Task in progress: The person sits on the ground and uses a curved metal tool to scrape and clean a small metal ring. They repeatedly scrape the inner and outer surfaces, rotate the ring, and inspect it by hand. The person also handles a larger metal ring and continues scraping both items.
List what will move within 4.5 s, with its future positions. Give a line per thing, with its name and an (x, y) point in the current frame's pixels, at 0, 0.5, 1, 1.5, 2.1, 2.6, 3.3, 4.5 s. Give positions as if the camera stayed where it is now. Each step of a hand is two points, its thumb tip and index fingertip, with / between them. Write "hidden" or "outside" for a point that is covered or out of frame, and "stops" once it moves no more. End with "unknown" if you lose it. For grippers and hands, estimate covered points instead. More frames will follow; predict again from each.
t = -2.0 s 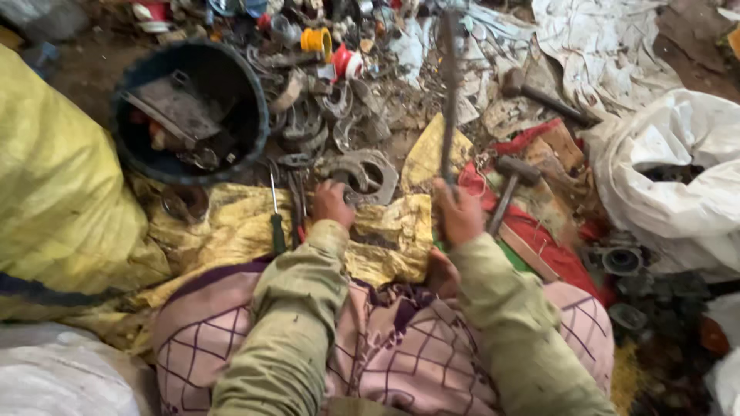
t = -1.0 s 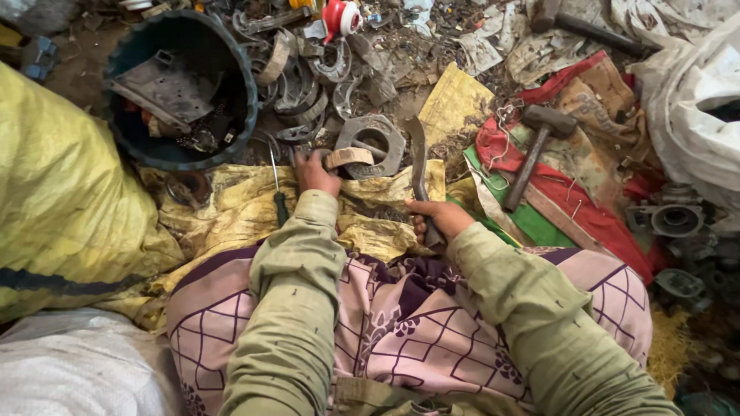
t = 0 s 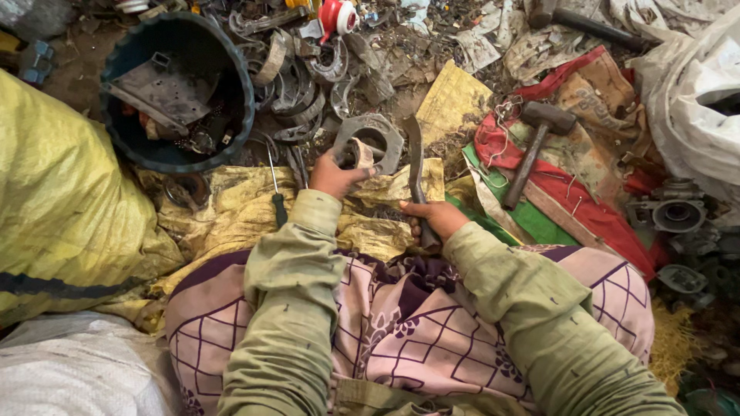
curved metal sickle blade: (415, 179) (415, 180) (414, 180) (433, 129) (405, 107) (400, 109) (508, 56) (546, 64)
small curved metal half-ring with tan lining: (361, 154) (366, 157) (379, 158) stops
left hand: (375, 168)/(351, 140) (366, 169)/(367, 150) (383, 170)/(373, 140) (361, 170)/(358, 145) (362, 170)/(361, 150) stops
right hand: (402, 205)/(409, 213) (400, 207)/(410, 215) (399, 208)/(411, 217) (422, 170)/(425, 184) (421, 166)/(428, 182) (425, 173)/(432, 176) (465, 150)/(461, 157) (458, 161)/(458, 170)

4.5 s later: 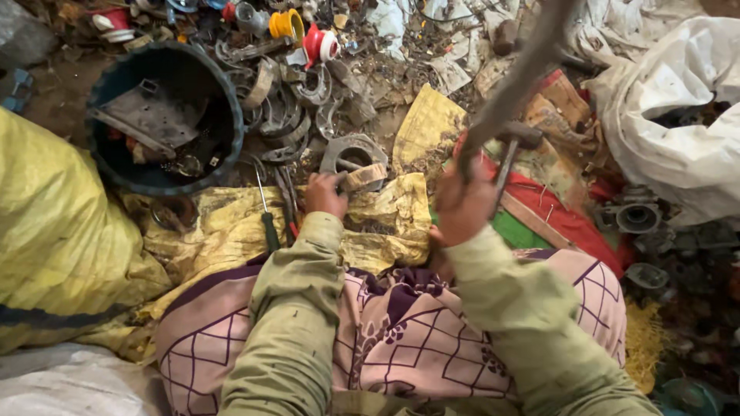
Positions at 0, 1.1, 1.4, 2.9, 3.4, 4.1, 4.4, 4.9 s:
curved metal sickle blade: (512, 87) (458, 102) (382, 155) (387, 186) stops
small curved metal half-ring with tan lining: (363, 177) (358, 176) (353, 177) (370, 235) (349, 226) (359, 235) (362, 233) (363, 231)
left hand: (346, 191)/(347, 172) (342, 191)/(342, 170) (340, 191)/(336, 174) (366, 263)/(352, 253) (333, 231)/(335, 221) (331, 231)/(342, 223) (339, 232)/(346, 220) (347, 236)/(347, 218)
right hand: (440, 176)/(440, 184) (426, 179)/(426, 199) (393, 201)/(401, 227) (392, 204)/(380, 204) (393, 204)/(382, 205) (382, 233)/(378, 234) (384, 228)/(379, 230) (383, 227)/(377, 226)

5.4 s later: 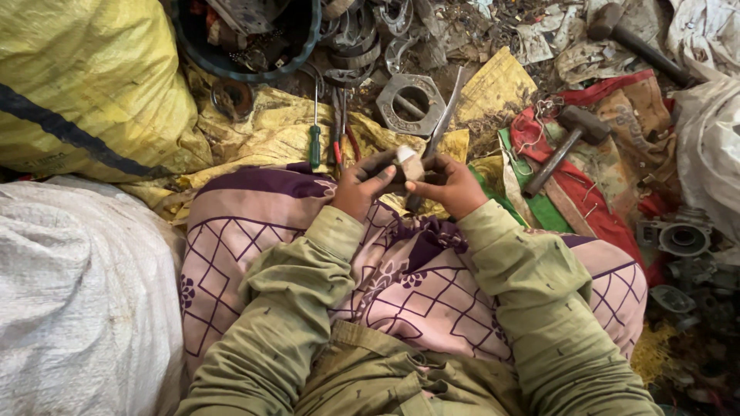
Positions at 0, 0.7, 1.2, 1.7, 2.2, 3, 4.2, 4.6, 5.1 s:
small curved metal half-ring with tan lining: (409, 164) (427, 163) (427, 164) (419, 169) (418, 167) (412, 169) (412, 182) (408, 177) (384, 161)
left hand: (390, 170)/(395, 154) (406, 186)/(406, 168) (407, 188)/(408, 171) (410, 185)/(405, 176) (402, 177)/(400, 166) (395, 179)/(396, 180) (402, 207)/(399, 180) (401, 206)/(397, 179) (391, 187)/(376, 169)
right hand: (411, 186)/(415, 168) (454, 148)/(438, 157) (453, 148)/(436, 156) (446, 149)/(432, 153) (445, 150)/(432, 152) (438, 156)/(429, 159) (434, 154)/(426, 161) (432, 154)/(439, 144) (424, 168)/(435, 160)

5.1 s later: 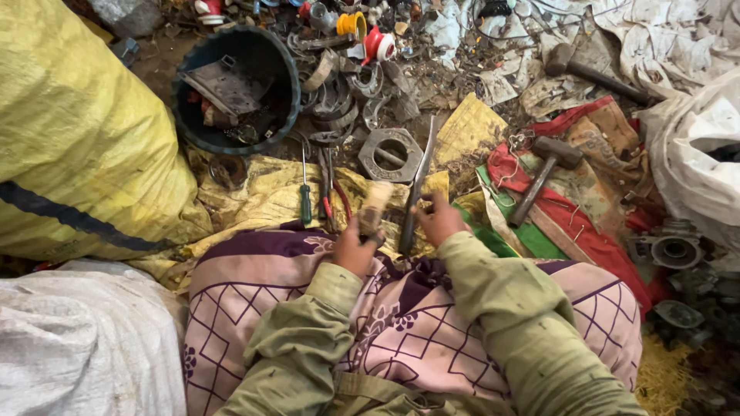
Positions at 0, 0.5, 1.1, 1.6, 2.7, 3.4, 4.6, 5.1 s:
curved metal sickle blade: (417, 181) (416, 184) (440, 171) (446, 161) (453, 164) (445, 172) (462, 107) (432, 125)
small curved metal half-ring with tan lining: (373, 208) (387, 209) (375, 210) (365, 211) (364, 191) (387, 173) stops
left hand: (382, 232)/(367, 217) (388, 236)/(371, 220) (381, 233)/(366, 220) (370, 235)/(356, 217) (360, 218)/(353, 189) (369, 191)/(366, 163) (370, 185)/(374, 161) (368, 184)/(371, 160)
right hand: (413, 210)/(423, 201) (400, 245)/(401, 229) (444, 197)/(453, 190) (444, 189)/(439, 200) (452, 181)/(444, 194) (420, 204)/(428, 212) (448, 170)/(451, 182) (431, 189)/(438, 205)

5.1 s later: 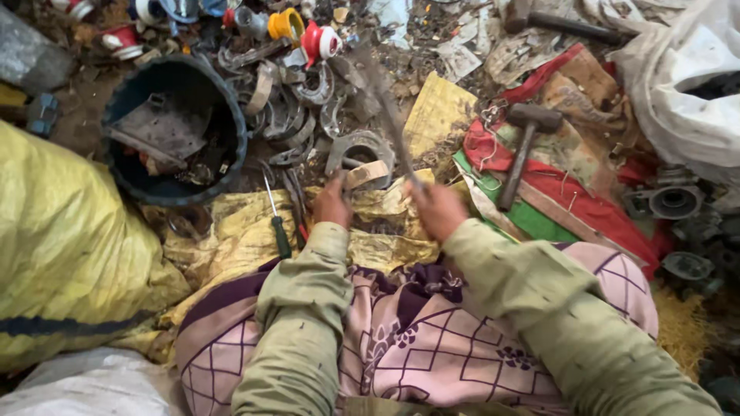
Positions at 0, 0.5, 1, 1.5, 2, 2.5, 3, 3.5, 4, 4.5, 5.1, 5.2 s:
curved metal sickle blade: (394, 129) (379, 151) (383, 128) (400, 118) (382, 161) (391, 171) (423, 138) (472, 88) (446, 89) (388, 182) (380, 152) (408, 126)
left hand: (345, 192)/(342, 167) (332, 201)/(334, 179) (351, 197)/(347, 173) (352, 195)/(349, 172) (343, 194)/(342, 173) (351, 192)/(344, 173) (350, 191)/(348, 171) (349, 193)/(345, 173) (356, 194)/(349, 173) (368, 189)/(355, 170) (366, 176)/(355, 159) (371, 187)/(358, 164)
right hand: (410, 188)/(421, 200) (397, 205)/(411, 222) (399, 191)/(412, 209) (414, 175)/(422, 199) (400, 206)/(414, 226) (403, 211)/(420, 217) (413, 188)/(425, 201) (444, 161)/(445, 168) (435, 158)/(438, 177) (407, 207)/(426, 217) (409, 218)/(424, 233) (432, 206)/(439, 222)

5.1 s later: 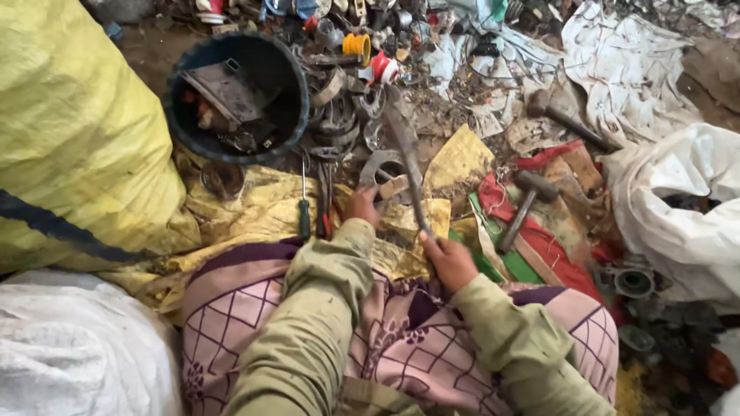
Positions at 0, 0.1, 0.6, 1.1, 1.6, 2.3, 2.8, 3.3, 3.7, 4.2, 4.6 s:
curved metal sickle blade: (410, 173) (451, 156) (437, 147) (429, 186) (544, 167) (470, 205) (457, 212) (452, 213) stops
small curved metal half-ring with tan lining: (392, 187) (398, 189) (400, 192) (405, 229) (400, 243) (393, 261) (371, 218) (341, 193) (338, 199) (352, 195) (359, 211)
left hand: (387, 192)/(382, 174) (389, 203)/(384, 179) (391, 200)/(387, 179) (383, 192)/(379, 183) (399, 260)/(402, 249) (385, 265)/(377, 253) (356, 198)/(357, 205) (317, 177)/(330, 180) (310, 182)/(316, 181) (335, 185)/(340, 185) (366, 210)/(354, 200)
right hand: (421, 237)/(427, 255) (453, 228)/(452, 244) (443, 226)/(444, 236) (427, 235)/(429, 258) (505, 210)/(493, 229) (456, 210)/(457, 224) (443, 216)/(445, 231) (442, 219)/(444, 235) stops

